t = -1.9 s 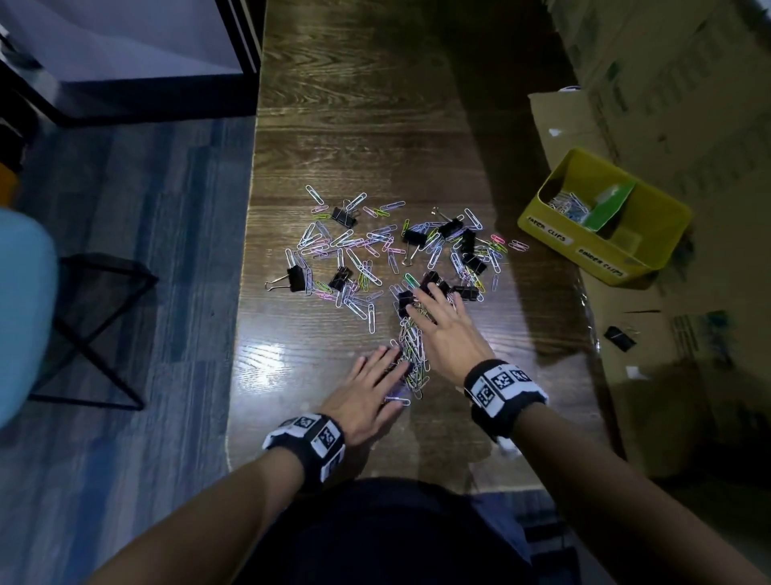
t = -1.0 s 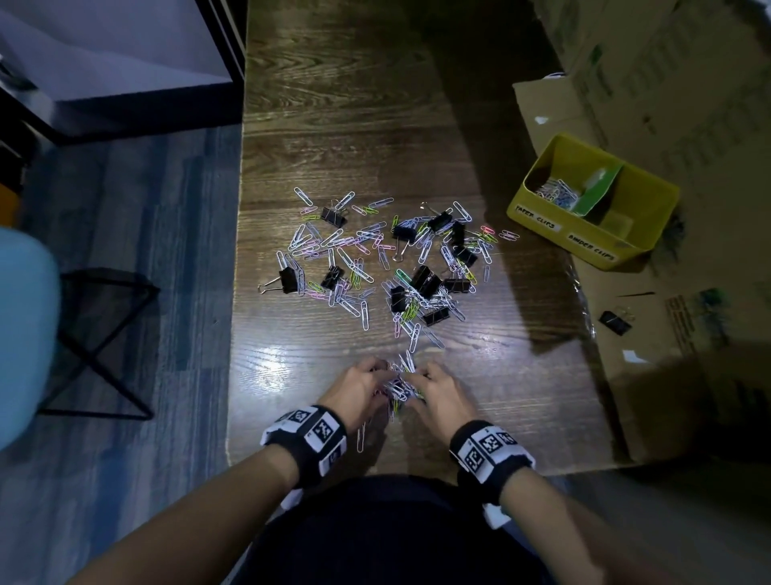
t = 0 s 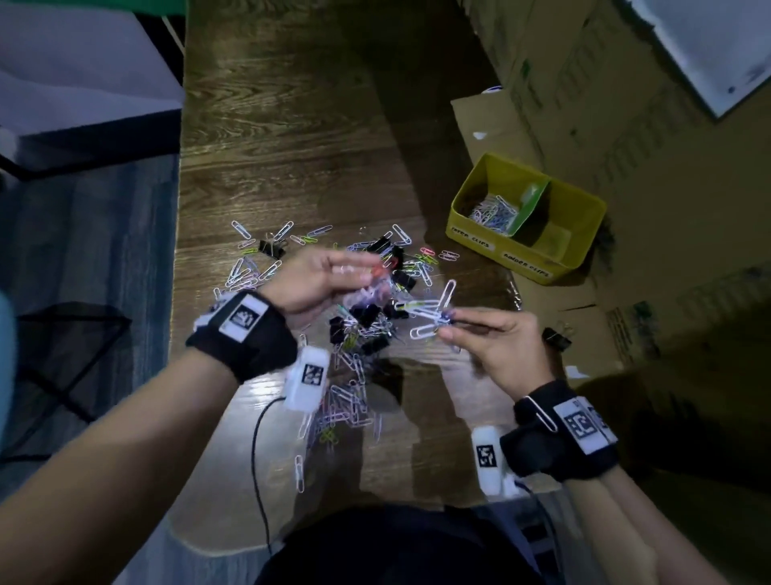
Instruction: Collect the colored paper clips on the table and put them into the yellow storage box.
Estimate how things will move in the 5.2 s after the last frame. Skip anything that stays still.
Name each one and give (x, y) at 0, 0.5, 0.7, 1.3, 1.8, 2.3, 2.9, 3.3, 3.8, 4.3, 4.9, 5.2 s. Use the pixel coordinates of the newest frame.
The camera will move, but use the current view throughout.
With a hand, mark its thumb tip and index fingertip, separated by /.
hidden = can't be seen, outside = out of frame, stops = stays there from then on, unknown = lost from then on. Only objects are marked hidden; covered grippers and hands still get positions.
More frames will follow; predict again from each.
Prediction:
bunch of colored paper clips: (430, 314) (536, 166) (513, 174) hidden hidden hidden hidden hidden hidden hidden hidden hidden
bunch of colored paper clips: hidden hidden hidden hidden (348, 401) (336, 406) (347, 400) (364, 387) (447, 315) (525, 213) (479, 225) hidden
bunch of colored paper clips: hidden hidden hidden hidden hidden hidden hidden (318, 386) (369, 295) hidden hidden hidden
left hand: (367, 284)/(379, 264) (493, 198)/(490, 200) (510, 235)/(492, 238) (425, 301)/(434, 295) (297, 484)/(297, 500) (329, 445)/(320, 379) (319, 420)/(330, 402) (311, 396)/(315, 385) (364, 303)/(368, 298) (481, 224)/(479, 219) (382, 268)/(402, 273) (323, 369)/(345, 364)
right hand: (442, 337)/(446, 315) (537, 186)/(548, 166) (514, 182)/(521, 171) (457, 236)/(450, 228) (356, 461)/(357, 459) (331, 448)/(354, 379) (363, 413)/(348, 402) (367, 397)/(366, 376) (445, 334)/(450, 311) (526, 230)/(537, 208) (478, 230)/(479, 212) (403, 310)/(399, 308)

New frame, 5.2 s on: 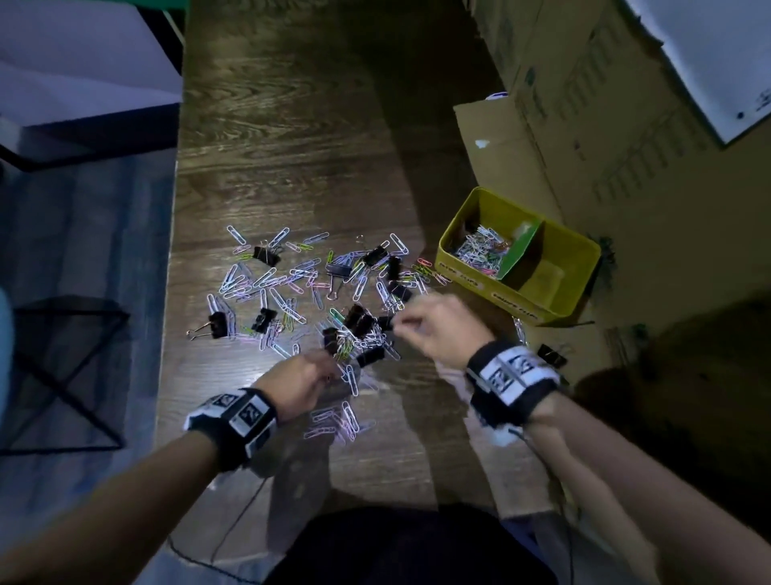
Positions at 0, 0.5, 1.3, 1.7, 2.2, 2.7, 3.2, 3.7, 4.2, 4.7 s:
bunch of colored paper clips: hidden (349, 405) (336, 421) (343, 416) (327, 373) (466, 227) hidden hidden hidden hidden
bunch of colored paper clips: hidden hidden hidden hidden (379, 390) (494, 286) (503, 225) hidden hidden hidden
left hand: (316, 380)/(338, 375) (322, 409)/(349, 373) (329, 441)/(338, 413) (322, 431)/(336, 409) (330, 382)/(332, 376) (468, 229)/(470, 224) (469, 238)/(479, 242) (353, 368)/(367, 357) (330, 442)/(342, 415) (314, 461)/(329, 435)
right hand: (397, 326)/(394, 323) (379, 387)/(365, 352) (351, 434)/(351, 407) (370, 418)/(365, 410) (382, 396)/(383, 388) (491, 299)/(490, 288) (502, 225)/(503, 223) (413, 308)/(417, 297) (362, 433)/(363, 400) (367, 428)/(368, 422)

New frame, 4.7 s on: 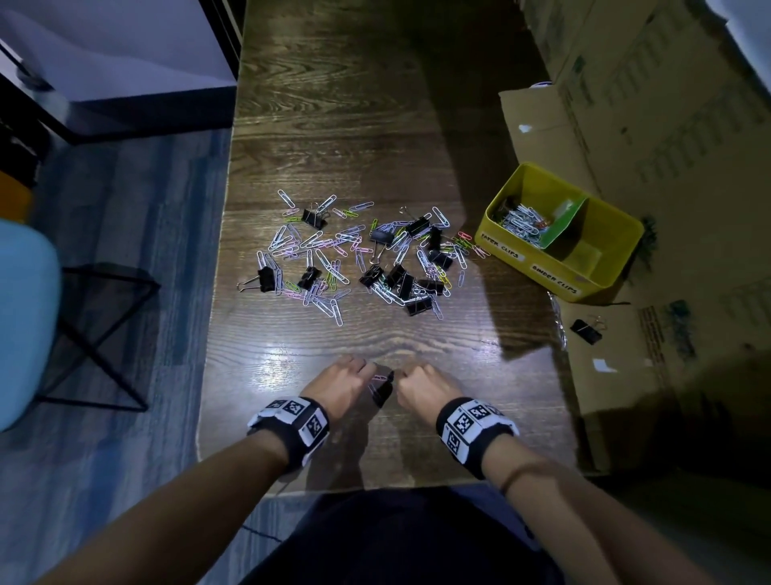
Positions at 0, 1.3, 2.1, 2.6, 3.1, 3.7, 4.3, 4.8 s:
bunch of colored paper clips: (376, 382) (318, 377) (302, 385) (292, 391) (319, 389) (352, 387) (353, 374) (354, 365)
bunch of colored paper clips: hidden (374, 366) (382, 365) (387, 364) (389, 370) (400, 365) (404, 361) hidden
left hand: (350, 413)/(366, 389) (329, 363)/(335, 362) (342, 398)/(339, 398) (304, 370)/(307, 377) (332, 413)/(329, 421) (349, 367)/(332, 374) (339, 370)/(341, 375) (358, 350)/(336, 355)
right hand: (404, 383)/(404, 380) (364, 369)/(380, 368) (394, 383)/(384, 371) (378, 372)/(383, 374) (383, 375)/(389, 379) (393, 356)/(401, 362) (394, 351)/(402, 350) (382, 336)/(393, 351)

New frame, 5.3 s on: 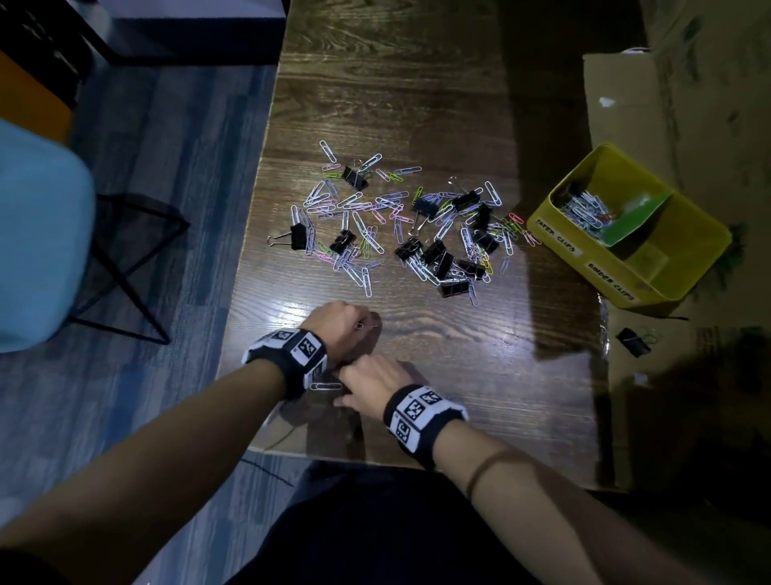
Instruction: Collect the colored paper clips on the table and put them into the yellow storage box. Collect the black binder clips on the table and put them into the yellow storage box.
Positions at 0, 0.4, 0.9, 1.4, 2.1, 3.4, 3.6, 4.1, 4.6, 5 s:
black binder clip: (487, 241) (487, 241) (487, 241) (487, 241) (487, 241) (486, 314) (496, 342) hidden hidden hidden
black binder clip: (454, 288) (454, 288) hidden hidden (465, 282) (439, 320) (410, 348) (402, 357) stops
black binder clip: (443, 265) (443, 265) (443, 265) (443, 265) (443, 265) (443, 265) (443, 265) (449, 282) (419, 296) (401, 291)
black binder clip: (434, 252) (434, 252) (434, 252) (434, 252) (434, 252) (434, 252) (434, 252) (434, 252) (431, 259) (448, 261)
black binder clip: (471, 268) (471, 268) hidden hidden hidden (460, 301) (463, 303) (463, 303) (440, 293) (422, 285)
bunch of colored paper clips: (371, 326) (365, 316) (551, 202) (603, 194) hidden hidden hidden hidden hidden hidden
left hand: (370, 322)/(364, 323) (363, 317)/(362, 322) (555, 200)/(556, 198) (635, 173)/(638, 179) (473, 296)/(484, 266) (438, 324)/(435, 326) (421, 354)/(423, 342) (446, 309)/(444, 308) (411, 324)/(412, 329) (399, 294)/(405, 269)
right hand: (335, 398)/(346, 379) (348, 383)/(349, 383) (628, 216)/(624, 226) (620, 185)/(600, 188) (525, 251)/(514, 219) (460, 323)/(466, 305) (489, 337)/(487, 332) (477, 286)/(456, 260) (445, 274)/(427, 233) (458, 252)/(446, 238)

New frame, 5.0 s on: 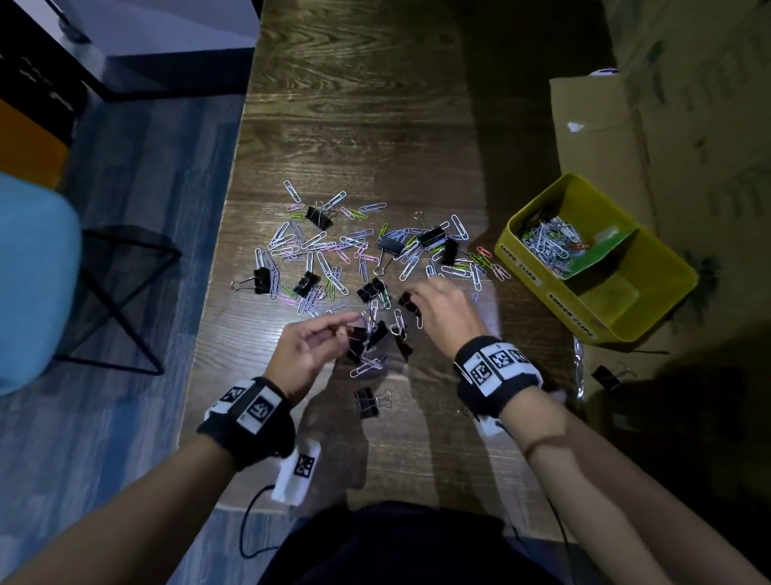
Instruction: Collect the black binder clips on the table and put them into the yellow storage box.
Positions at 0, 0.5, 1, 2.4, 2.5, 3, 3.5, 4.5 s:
black binder clip: (392, 244) (392, 244) (392, 244) (386, 240) (393, 213) (394, 195) stops
black binder clip: (431, 236) (431, 236) (431, 236) (431, 236) (431, 236) (434, 234) (422, 192) (422, 192)
black binder clip: (449, 252) (449, 252) (449, 252) (450, 262) (461, 259) (556, 366) (572, 363) (572, 363)
black binder clip: (357, 340) (311, 333) hidden (304, 375) stops
black binder clip: (410, 303) (443, 344) (475, 383) (475, 383) (475, 383) (475, 383) (463, 363) hidden
black binder clip: (377, 334) (355, 337) (321, 344) (355, 339) stops
left hand: (352, 345)/(358, 319) (316, 331)/(315, 322) (290, 317)/(293, 319) (393, 249)/(390, 232) (394, 222)/(394, 204) (437, 245)/(439, 222) (466, 229)/(478, 208) (424, 306)/(437, 252)
right hand: (415, 296)/(405, 281) (395, 363)/(392, 343) (334, 364)/(335, 356) (446, 263)/(446, 244) (453, 264)/(455, 248) (546, 371)/(545, 352) (468, 370)/(466, 352) (438, 331)/(465, 271)

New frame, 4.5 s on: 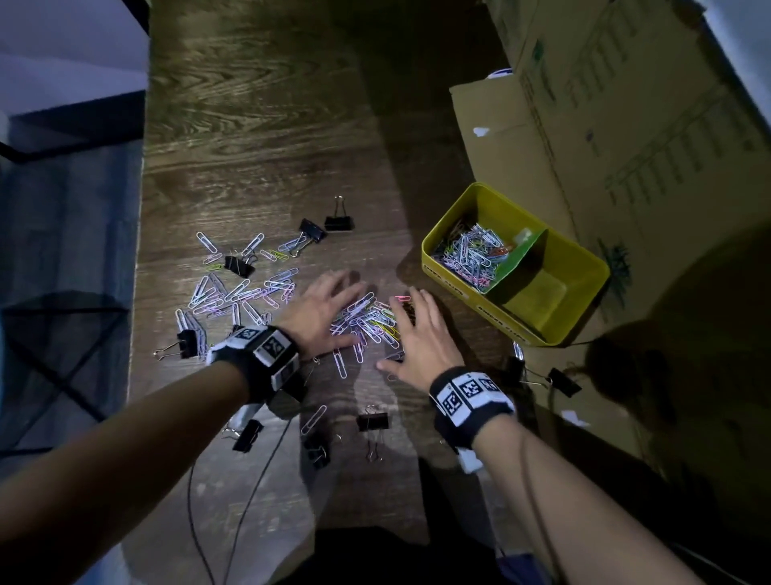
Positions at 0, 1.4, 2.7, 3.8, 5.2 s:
bunch of colored paper clips: (354, 316) (385, 227) hidden hidden hidden
bunch of colored paper clips: (385, 323) (450, 249) (463, 243) hidden hidden
bunch of colored paper clips: hidden hidden (386, 327) (368, 333) (400, 325)
bunch of colored paper clips: hidden hidden (352, 352) (344, 336) (364, 321)
left hand: (360, 339)/(364, 281) (376, 239)/(390, 226) (370, 310)/(389, 281) (322, 357)/(351, 307) (358, 323)/(355, 320)
right hand: (379, 363)/(395, 296) (455, 251)/(461, 232) (469, 247)/(478, 234) (363, 354)/(383, 305) (384, 330)/(400, 312)

